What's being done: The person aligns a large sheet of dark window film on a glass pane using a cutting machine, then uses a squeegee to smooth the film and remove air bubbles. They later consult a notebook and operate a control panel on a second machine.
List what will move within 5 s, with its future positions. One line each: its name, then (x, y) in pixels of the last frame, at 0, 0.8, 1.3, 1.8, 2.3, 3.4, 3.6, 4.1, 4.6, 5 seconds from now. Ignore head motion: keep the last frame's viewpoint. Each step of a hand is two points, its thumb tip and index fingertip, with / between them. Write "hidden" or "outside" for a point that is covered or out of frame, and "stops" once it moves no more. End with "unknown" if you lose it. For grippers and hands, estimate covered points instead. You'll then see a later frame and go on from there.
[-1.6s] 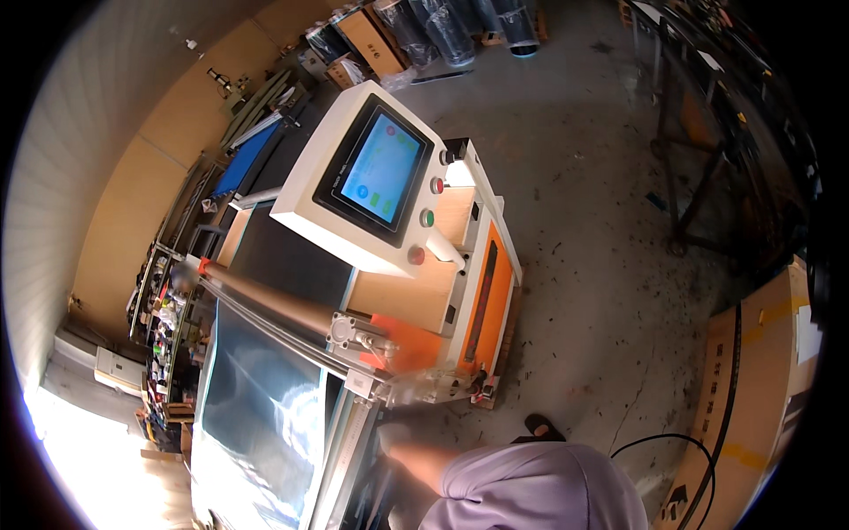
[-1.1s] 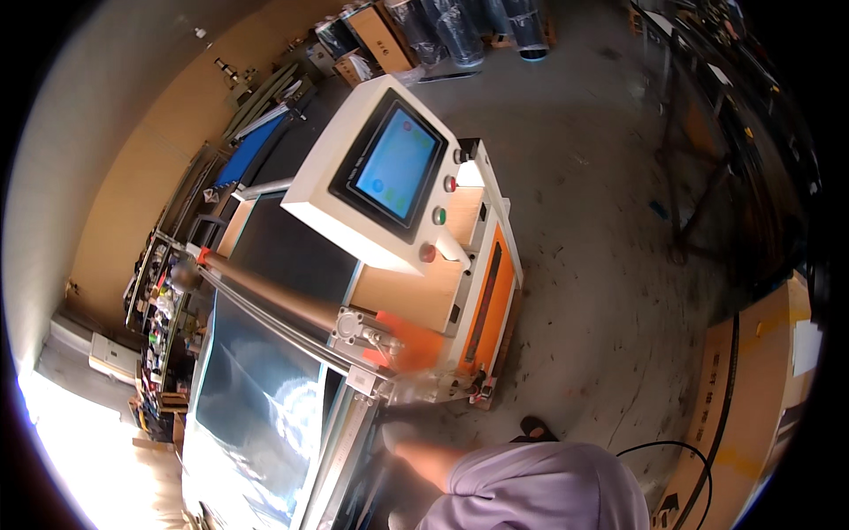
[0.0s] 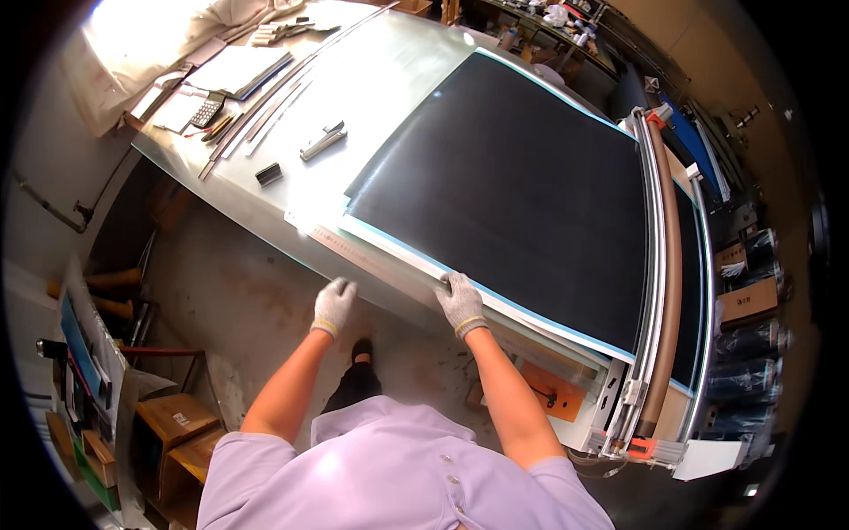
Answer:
dark window film sheets with blue edges: (511, 185) (511, 185) (497, 187) (489, 191) (487, 192) (483, 192) (479, 196) (484, 200) (513, 221) (519, 221)
left hand: (354, 286)/(351, 286) (329, 228)/(333, 225) (348, 233)/(344, 218) (350, 233)/(343, 218) (349, 232)/(345, 217) (351, 215)/(343, 215) (355, 226)/(344, 218) (345, 218)/(341, 208) (324, 219)/(321, 211) (313, 212)/(309, 215)
right hand: (437, 290)/(444, 281) (412, 268)/(425, 243) (411, 274)/(424, 247) (410, 272)/(424, 248) (412, 275)/(420, 251) (410, 261)/(409, 254) (403, 264)/(405, 256) (451, 280)/(436, 281) (511, 315)/(503, 316) (539, 327)/(531, 328)

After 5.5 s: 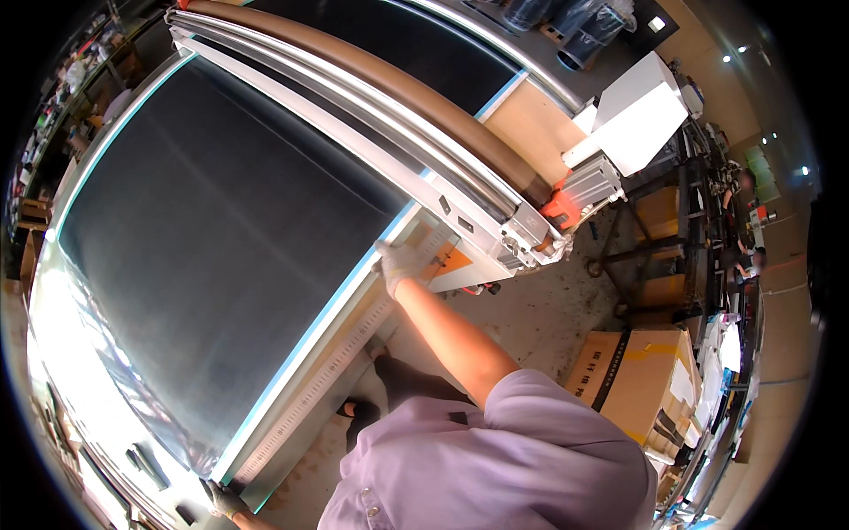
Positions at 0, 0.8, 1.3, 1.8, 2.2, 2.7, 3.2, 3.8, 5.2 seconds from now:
dark window film sheets with blue edges: (219, 245) (216, 248) (166, 320) (148, 386) (149, 412) (150, 417) (152, 416) (152, 418) (154, 363)
right hand: (380, 237)/(378, 243) (416, 206)/(417, 191) (300, 281)/(304, 270) (231, 465)/(215, 456) (230, 468)/(213, 457) (229, 468)/(212, 457) (226, 465)/(212, 455) (224, 464)/(213, 455) (255, 431)/(232, 431)

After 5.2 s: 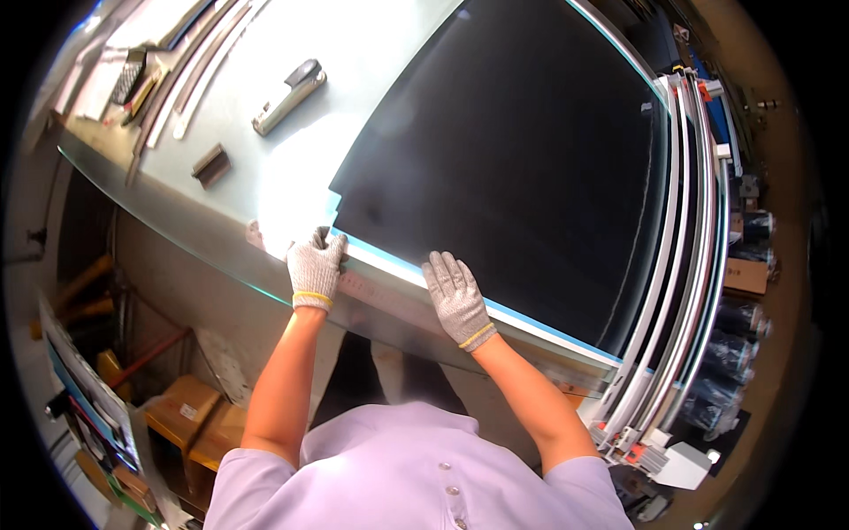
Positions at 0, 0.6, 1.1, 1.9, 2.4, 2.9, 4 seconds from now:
dark window film sheets with blue edges: (511, 159) (536, 181) (536, 190) (586, 215) (613, 227) (628, 262) (630, 282)
silver and black stapler: (289, 97) (317, 241) (371, 251) (380, 329) (551, 279) stops
left hand: (338, 229)/(326, 225) (323, 237)/(310, 224) (377, 284)/(390, 236) (405, 315)/(390, 291) (565, 275)/(547, 256) (571, 363)/(589, 344) (576, 359)/(584, 347)
right hand: (439, 294)/(430, 264) (426, 292)/(417, 261) (412, 291)/(402, 261) (558, 334)/(570, 313) (607, 355)/(621, 344) (583, 367)/(597, 356) (585, 366)/(594, 360)

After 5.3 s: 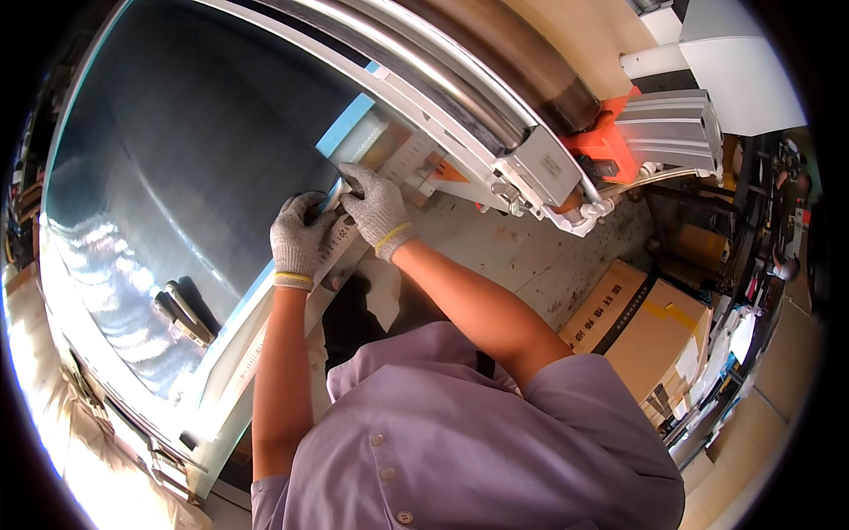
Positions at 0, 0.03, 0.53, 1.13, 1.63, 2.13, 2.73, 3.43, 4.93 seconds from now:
dark window film sheets with blue edges: (179, 172) (179, 172) (178, 169) (180, 172) (180, 179) (173, 195) (168, 187) (181, 174) (170, 183)
silver and black stapler: (186, 315) (186, 315) (186, 315) (186, 315) (181, 308) (220, 299) (221, 258) (221, 261) (217, 254)
left hand: (333, 214)/(321, 199) (332, 215)/(320, 199) (329, 217)/(320, 198) (332, 213)/(321, 198) (187, 293)/(154, 312) (231, 296)/(218, 297) (236, 251)/(213, 247) (328, 212)/(317, 192) (238, 246)/(196, 239)
right hand: (344, 196)/(344, 167) (345, 197)/(344, 167) (342, 198)/(343, 169) (337, 201)/(342, 173) (338, 193)/(343, 200) (340, 189)/(345, 191) (334, 204)/(336, 204) (333, 211)/(330, 204) (338, 192)/(342, 201)

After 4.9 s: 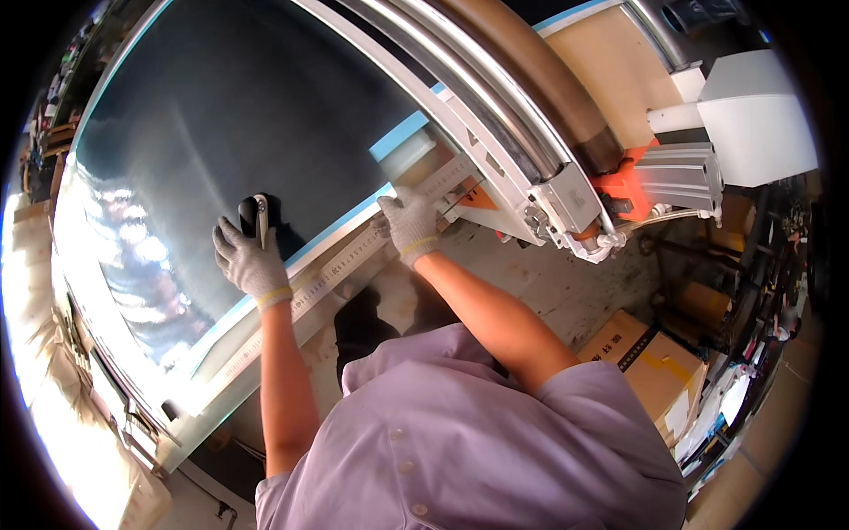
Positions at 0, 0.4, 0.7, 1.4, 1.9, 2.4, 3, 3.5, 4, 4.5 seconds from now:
dark window film sheets with blue edges: (223, 152) (225, 153) (226, 145) (170, 199) (134, 233) (151, 188) (114, 250) (138, 219) (120, 199) (145, 198)
silver and black stapler: (257, 228) (334, 278) (322, 247) (279, 333) (172, 423) stops
left hand: (273, 227)/(235, 212) (336, 279)/(311, 259) (348, 249)/(324, 217) (309, 325)/(292, 298) (189, 382)/(190, 388) (135, 357)/(135, 338) (169, 367)/(170, 355) (191, 370)/(192, 366) (144, 305)/(152, 290) (245, 352)/(239, 348)
right hand: (380, 197)/(382, 205) (381, 200)/(382, 205) (386, 199)/(388, 205) (391, 196)/(385, 177) (432, 144)/(413, 122) (346, 302)/(364, 298) (212, 302)/(214, 323) (323, 158)/(333, 149) (284, 247)/(281, 240) (252, 156)/(258, 165)

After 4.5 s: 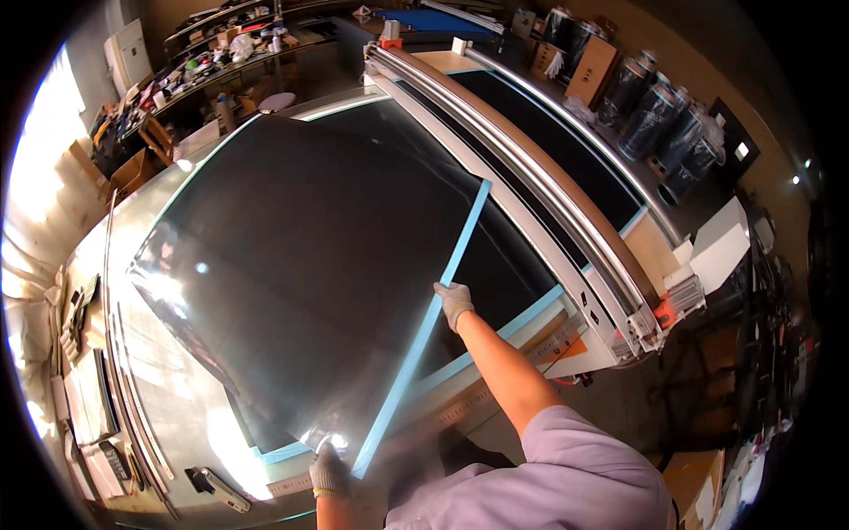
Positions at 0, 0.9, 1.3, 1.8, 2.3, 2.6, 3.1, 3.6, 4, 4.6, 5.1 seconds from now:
dark window film sheets with blue edges: (305, 265) (361, 273) (358, 292) (347, 292) (408, 269) (413, 255) (347, 276) (308, 303) (274, 311) (314, 272) (297, 261)
silver and black stapler: (223, 490) (195, 462) (203, 470) (217, 487) (504, 352) (502, 332) (481, 365) (248, 476) (229, 455) (204, 505) (151, 427)
left hand: (339, 455)/(330, 449) (200, 449)/(187, 442) (200, 451)/(181, 450) (220, 482)/(209, 485) (487, 360)/(477, 336) (495, 352)/(484, 322) (480, 380)/(464, 348) (251, 468)/(227, 454) (266, 449)/(228, 428) (218, 505)/(195, 494) (162, 452)/(148, 438)
right hand: (437, 283)/(437, 292) (511, 322)/(522, 314) (518, 318)/(526, 305) (514, 312)/(513, 312) (499, 321)/(501, 336) (492, 326)/(494, 340) (501, 317)/(508, 326) (514, 304)/(518, 309) (502, 323)/(519, 316) (506, 347)/(520, 354) (444, 379)/(461, 383)

